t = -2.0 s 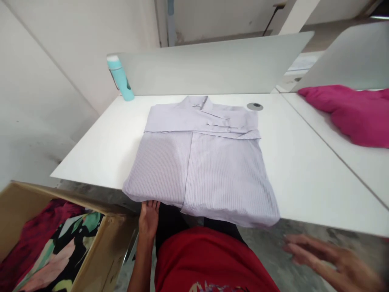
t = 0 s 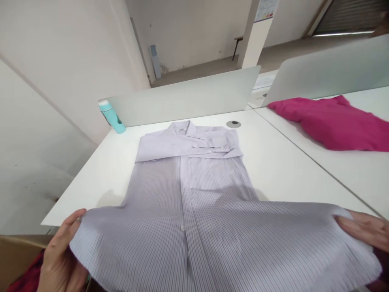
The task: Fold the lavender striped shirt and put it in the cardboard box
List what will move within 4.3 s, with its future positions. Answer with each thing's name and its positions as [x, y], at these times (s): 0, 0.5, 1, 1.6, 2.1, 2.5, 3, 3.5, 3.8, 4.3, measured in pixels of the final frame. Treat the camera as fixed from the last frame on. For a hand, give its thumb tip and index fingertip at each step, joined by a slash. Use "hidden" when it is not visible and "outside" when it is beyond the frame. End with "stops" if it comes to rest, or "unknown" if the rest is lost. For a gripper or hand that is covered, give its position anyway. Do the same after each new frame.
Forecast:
lavender striped shirt: hidden [191, 157] [194, 161] [197, 162] [197, 162] [198, 164] [196, 161] stops

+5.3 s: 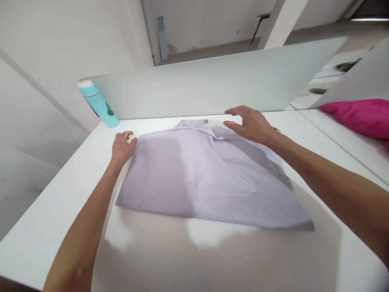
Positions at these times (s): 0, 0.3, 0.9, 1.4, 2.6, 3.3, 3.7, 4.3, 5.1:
lavender striped shirt: [204, 174] [207, 175] [210, 177] [211, 179] [212, 178] [210, 179] [211, 177] [209, 179] [201, 174]
left hand: [135, 139]/[134, 134] [173, 145]/[176, 142] [189, 136]/[191, 128] [176, 138]/[176, 130] [173, 128]/[175, 128] [196, 123]/[198, 122] [197, 127]/[204, 127] [187, 125]/[188, 125] [196, 120]/[197, 119]
right hand: [223, 124]/[222, 116] [229, 140]/[226, 136] [228, 129]/[226, 126] [216, 132]/[213, 125] [220, 126]/[215, 124] [211, 125]/[212, 125] [213, 124]/[207, 123] [217, 125]/[213, 121] [246, 128]/[243, 126]

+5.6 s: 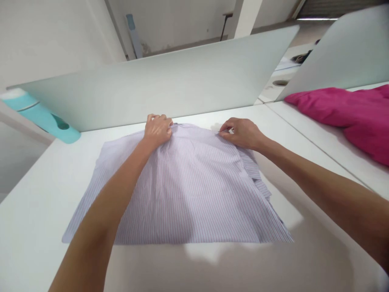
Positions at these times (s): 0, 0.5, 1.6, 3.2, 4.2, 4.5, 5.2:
lavender striped shirt: [179, 187] [181, 188] [186, 186] [173, 194] [170, 236] [171, 238] [172, 228]
left hand: [167, 127]/[171, 128] [170, 131]/[170, 133] [167, 122]/[170, 121] [91, 231]/[88, 219] outside/[291, 284] [286, 291]/[288, 275] outside/[283, 284]
right hand: [221, 134]/[220, 134] [213, 134]/[212, 135] [215, 126]/[213, 129] [272, 225]/[289, 242] [328, 272]/[297, 233] [354, 275]/[317, 248] [301, 225]/[280, 209]

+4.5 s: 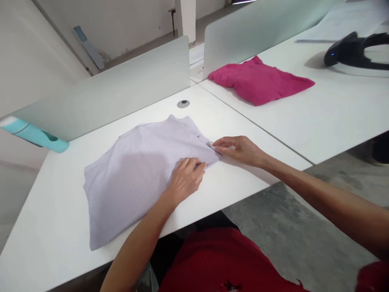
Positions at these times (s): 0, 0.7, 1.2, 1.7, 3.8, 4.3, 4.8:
lavender striped shirt: [146, 170] [149, 171] [149, 173] [153, 170] [161, 164] [160, 166] [154, 168]
left hand: [201, 170]/[205, 167] [200, 173]/[203, 171] [202, 174]/[204, 171] [203, 176]/[206, 174] [131, 150]/[135, 146] [106, 177]/[107, 169] [121, 186]/[119, 172]
right hand: [217, 149]/[214, 149] [207, 142]/[201, 141] [195, 139]/[188, 135] [187, 130]/[180, 129] [190, 147]/[190, 141] [177, 143]/[178, 133] [168, 138]/[169, 130]

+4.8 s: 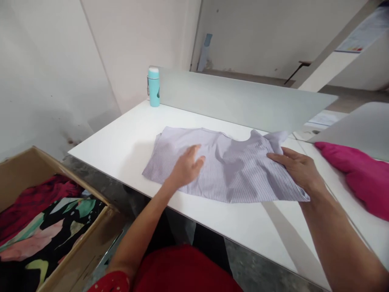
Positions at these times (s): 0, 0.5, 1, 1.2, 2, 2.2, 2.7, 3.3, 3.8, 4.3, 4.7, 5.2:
lavender striped shirt: [219, 165] [198, 162] [176, 159] [173, 159] [179, 154] [179, 154] [179, 156] [173, 172] [32, 200] outside [4, 263] [28, 211]

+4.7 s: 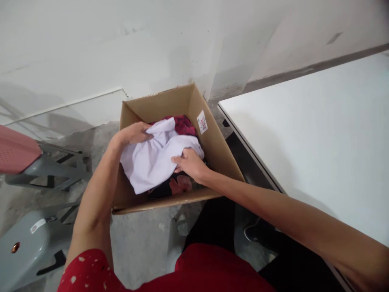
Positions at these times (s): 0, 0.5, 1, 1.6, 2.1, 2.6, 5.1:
lavender striped shirt: [158, 154] [167, 128] [164, 129] [166, 133] [169, 134] [166, 136] hidden
left hand: [151, 138]/[154, 140] [163, 122]/[162, 112] [179, 131]/[181, 119] [188, 142]/[189, 140] [161, 137]/[151, 130] [192, 148]/[191, 139] outside
right hand: [172, 159]/[175, 160] [184, 160]/[179, 151] [230, 168]/[219, 160] [222, 167]/[214, 168] stops

